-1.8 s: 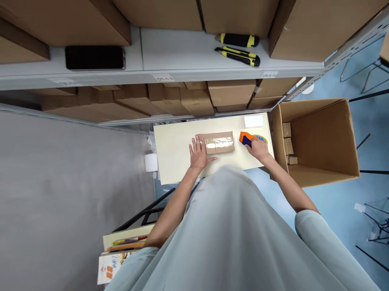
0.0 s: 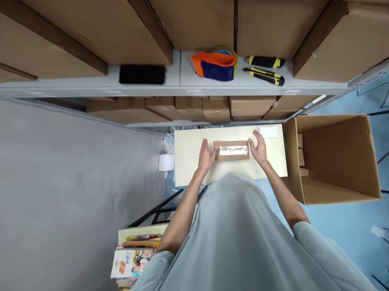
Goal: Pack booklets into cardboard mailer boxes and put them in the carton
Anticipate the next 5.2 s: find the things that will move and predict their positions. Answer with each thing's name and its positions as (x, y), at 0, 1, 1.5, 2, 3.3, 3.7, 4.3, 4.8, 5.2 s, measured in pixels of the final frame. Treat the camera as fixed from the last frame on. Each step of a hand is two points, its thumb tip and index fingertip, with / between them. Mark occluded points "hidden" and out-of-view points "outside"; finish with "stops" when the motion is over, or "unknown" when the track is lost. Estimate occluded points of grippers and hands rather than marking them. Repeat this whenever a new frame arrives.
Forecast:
small brown cardboard mailer box: (232, 150) (230, 150) (232, 151) (232, 150) (233, 161) stops
left hand: (217, 145)/(207, 137) (231, 150)/(218, 149) (218, 148)/(217, 146) (226, 160)/(215, 146) unknown
right hand: (251, 138)/(251, 130) (239, 149)/(245, 145) (245, 148)/(248, 143) unknown

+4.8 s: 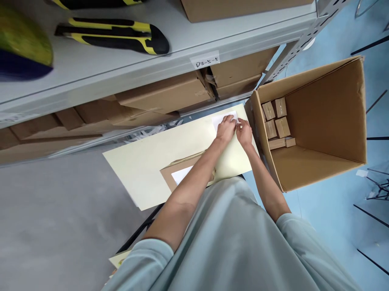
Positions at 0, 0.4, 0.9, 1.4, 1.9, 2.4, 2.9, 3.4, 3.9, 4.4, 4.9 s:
white adhesive label: (226, 120) (228, 119) (206, 121) (203, 126) (175, 130) (165, 187) (167, 239) (140, 269) (124, 275) (126, 254) (132, 252)
left hand: (234, 126)/(238, 125) (231, 121)/(235, 121) (199, 126)/(199, 128) (201, 131)/(197, 133) (175, 133)/(173, 137) (164, 193)/(166, 190) (163, 223)/(166, 217) (139, 241)/(147, 231) (127, 245)/(137, 236) (129, 241)/(137, 234) (146, 228)/(152, 225)
right hand: (237, 123)/(236, 118) (239, 123)/(236, 117) (222, 130)/(221, 127) (222, 129)/(223, 126) (222, 129)/(224, 125) (214, 137)/(219, 130) (170, 219)/(189, 208) (146, 243)/(175, 225) (133, 247)/(164, 228) (144, 221)/(157, 205) (143, 228)/(157, 220)

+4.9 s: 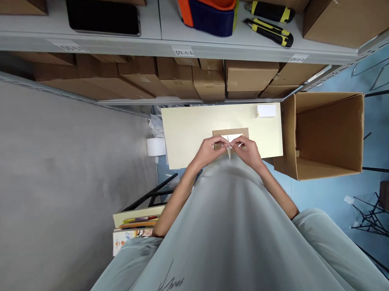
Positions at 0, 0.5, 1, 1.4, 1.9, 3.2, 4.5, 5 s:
white adhesive label: (229, 149) (232, 137) (219, 133) (222, 133) (207, 143) (242, 140) (232, 152) (237, 154)
translucent label backing paper: hidden (220, 140) (190, 135) (141, 133) (77, 107) hidden hidden hidden
left hand: (228, 146)/(228, 147) (212, 138)/(210, 141) (173, 138)/(171, 142) (131, 139)/(133, 144) (102, 111)/(91, 103) (240, 143)/(236, 143) (232, 150)/(231, 153) (232, 154)/(232, 158)
right hand: (229, 142)/(231, 146) (243, 137)/(243, 141) (237, 134)/(237, 138) (226, 132)/(227, 135) (215, 140)/(219, 144) (250, 133)/(245, 140) (238, 157)/(239, 160) (242, 150)/(243, 152)

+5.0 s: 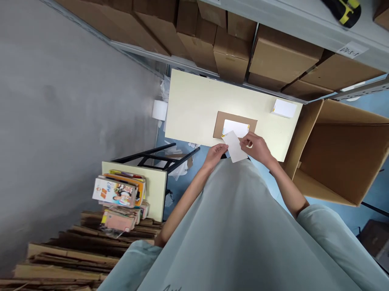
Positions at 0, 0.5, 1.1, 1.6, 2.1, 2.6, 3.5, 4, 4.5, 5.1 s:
white adhesive label: (235, 146) (235, 129) stops
left hand: (230, 145)/(229, 148) (236, 135)/(233, 141) (235, 134)/(229, 140) (235, 135)/(230, 138) (234, 138)/(231, 141) (231, 147)/(238, 135) (225, 134)/(232, 123) (232, 135)/(237, 124) (224, 139)/(231, 131) (226, 139)/(233, 131)
right hand: (242, 144)/(242, 146) (238, 122)/(237, 124) (236, 120)/(236, 123) (237, 122)/(236, 123) (238, 123)/(236, 121) (236, 147)/(233, 137) (244, 138)/(246, 126) (234, 135)/(236, 122) (237, 141)/(237, 129) (238, 140)/(236, 128)

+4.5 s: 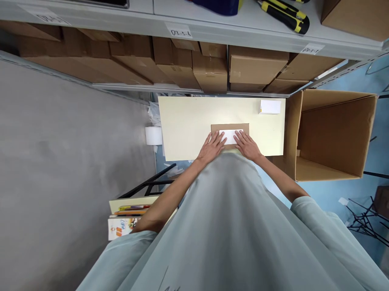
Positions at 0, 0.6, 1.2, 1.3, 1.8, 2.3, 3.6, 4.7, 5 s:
small brown cardboard mailer box: (230, 136) (230, 136) (230, 136) (230, 136) (231, 136) (221, 116) (217, 118) stops
orange and blue tape dispenser: (216, 6) (216, 6) (216, 6) (216, 6) (216, 6) (216, 6) outside (228, 138) (232, 144)
white adhesive label: (231, 137) (231, 137) (231, 137) (231, 137) (232, 136) (223, 114) (219, 118) stops
left hand: (223, 147)/(228, 139) (225, 147)/(229, 138) (224, 149)/(228, 140) (223, 148)/(228, 140) (220, 150)/(216, 139) (205, 126)/(202, 118) (202, 8)/outside (212, 134)/(210, 123) (222, 136)/(224, 132)
right hand: (236, 146)/(232, 135) (236, 145)/(232, 135) (241, 141)/(237, 130) (243, 141)/(240, 131) (244, 149)/(247, 135) (238, 131)/(237, 123) outside (224, 146)/(228, 141) (229, 153)/(233, 148)

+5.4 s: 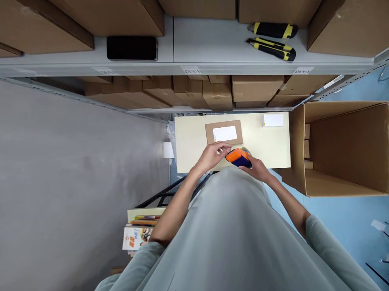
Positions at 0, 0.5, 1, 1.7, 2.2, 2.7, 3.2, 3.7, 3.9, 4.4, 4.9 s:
small brown cardboard mailer box: (224, 133) (224, 133) (224, 133) (224, 133) (224, 133) (223, 130) (230, 130) (239, 135) (240, 136) (242, 136) (238, 137)
orange and blue tape dispenser: (239, 158) (243, 158) (265, 161) (264, 137) (261, 136) (261, 136) (259, 140) (259, 154) (270, 150) (262, 138) (251, 149)
white adhesive label: (225, 133) (225, 133) (225, 133) (225, 133) (225, 133) (224, 130) (227, 130) (237, 134) (238, 135) (240, 134) (237, 136)
left hand: (230, 149)/(232, 148) (233, 150)/(234, 153) (229, 153)/(228, 154) (232, 146)/(231, 146) (231, 142)/(222, 143) (222, 141)/(216, 143) (242, 125)/(236, 120) (250, 142)/(249, 135) (251, 145)/(250, 137) (252, 147)/(249, 137) (245, 140)/(228, 129)
right hand: (239, 166)/(241, 160) (243, 168)/(247, 162) (265, 169)/(267, 165) (263, 144)/(267, 139) (259, 141)/(263, 135) (260, 142)/(263, 137) (260, 146)/(261, 140) (263, 158)/(260, 154) (273, 156)/(272, 153) (268, 141)/(264, 140) (259, 153)/(255, 151)

